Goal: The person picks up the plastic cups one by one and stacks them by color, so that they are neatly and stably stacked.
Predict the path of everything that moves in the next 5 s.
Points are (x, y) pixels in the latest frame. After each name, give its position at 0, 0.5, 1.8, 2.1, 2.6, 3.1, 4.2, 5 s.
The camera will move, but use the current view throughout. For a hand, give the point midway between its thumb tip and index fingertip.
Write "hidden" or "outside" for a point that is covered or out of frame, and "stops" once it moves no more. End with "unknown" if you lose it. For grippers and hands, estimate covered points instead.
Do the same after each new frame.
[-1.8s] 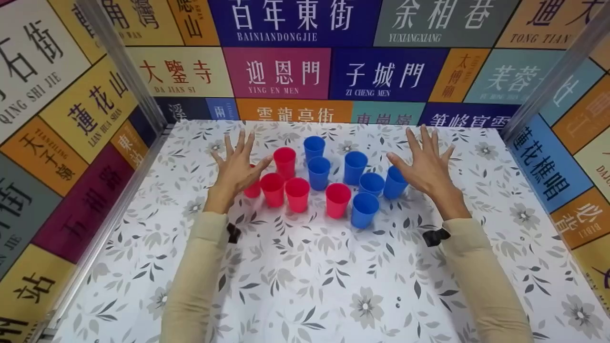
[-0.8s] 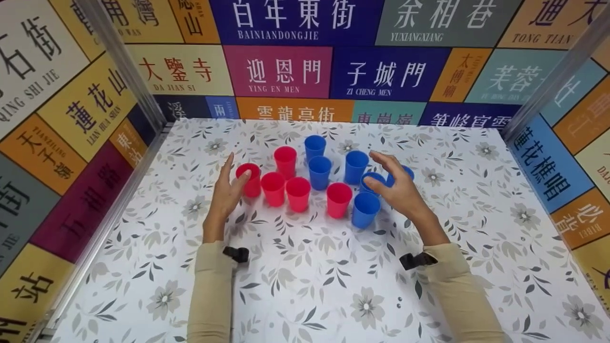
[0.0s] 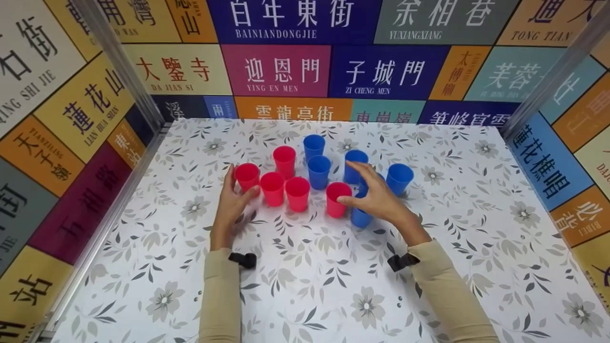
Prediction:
red plastic cup: (336, 199) (336, 199) (333, 191) (330, 186) (323, 183) (316, 172) (270, 149) (249, 157)
right hand: (347, 177) (341, 184) (335, 183) (332, 179) (324, 175) (315, 166) (268, 140) (250, 146)

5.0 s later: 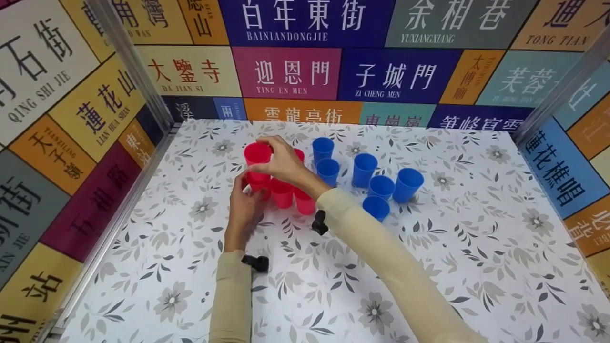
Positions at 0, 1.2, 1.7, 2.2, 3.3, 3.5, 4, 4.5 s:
red plastic cup: (258, 159) (258, 175) stops
red plastic cup: (305, 203) (305, 203) (305, 203) (305, 203) (308, 195) (307, 195) (307, 195) (308, 187)
right hand: (259, 148) (287, 158) (311, 168) (313, 175) (314, 186) (314, 186) (314, 185) (314, 178)

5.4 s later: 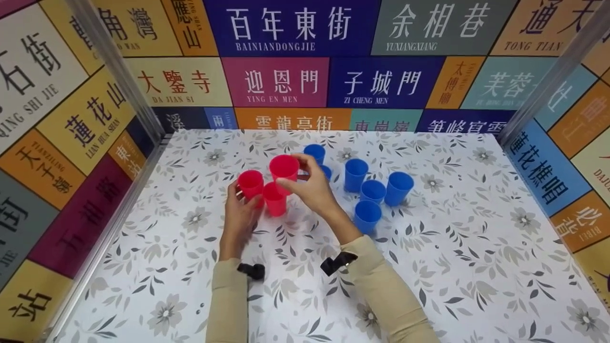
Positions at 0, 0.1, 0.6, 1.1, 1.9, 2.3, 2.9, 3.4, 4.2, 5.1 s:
red plastic cup: (284, 172) (279, 170) (259, 161) (250, 164) (250, 179) stops
red plastic cup: (274, 200) (274, 200) (274, 200) (274, 200) (274, 200) (274, 200) (274, 200) (275, 198) (278, 192) (271, 167)
right hand: (291, 163) (286, 159) (265, 147) (255, 152) (265, 155) (276, 158) (282, 178) (281, 185) (281, 180) (274, 155)

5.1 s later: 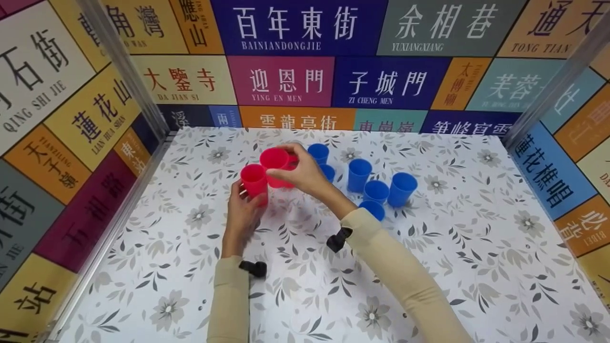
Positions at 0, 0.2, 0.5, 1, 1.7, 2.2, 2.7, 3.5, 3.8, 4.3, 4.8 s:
red plastic cup: (275, 166) (269, 158) (260, 154) (250, 160) (253, 173) stops
right hand: (278, 154) (274, 147) (264, 141) (255, 147) (267, 152) (284, 153) (292, 158) stops

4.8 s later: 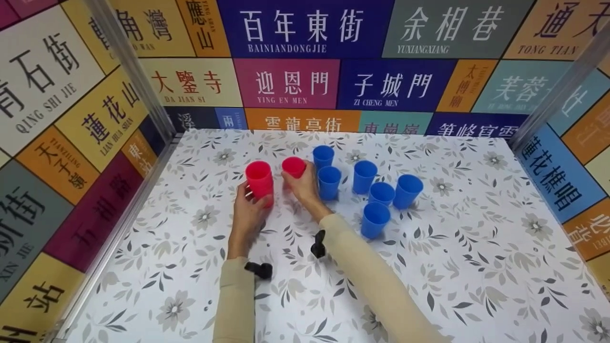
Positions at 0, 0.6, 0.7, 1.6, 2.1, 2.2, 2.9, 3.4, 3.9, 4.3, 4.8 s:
red plastic cup: (294, 169) (290, 155) (288, 153) (267, 142) (256, 157) (256, 159) (257, 170) stops
right hand: (299, 162) (294, 147) (292, 145) (272, 130) (261, 145) (261, 147) (285, 143) (324, 148) (360, 159) (394, 154) (417, 159)

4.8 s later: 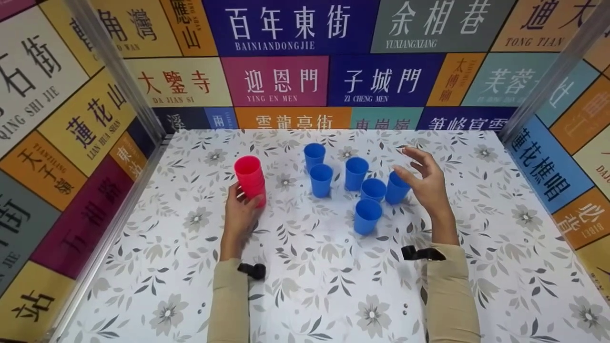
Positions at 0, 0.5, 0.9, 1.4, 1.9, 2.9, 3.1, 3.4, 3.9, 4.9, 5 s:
left hand: (260, 184) (260, 184) (259, 184) (245, 178) (236, 165) (288, 164) (300, 169) (312, 175) (323, 173) (327, 169) (327, 169)
right hand: (408, 155) (408, 165) (405, 170) (404, 171) (403, 172) (402, 172) (402, 172) (401, 172) (404, 174) stops

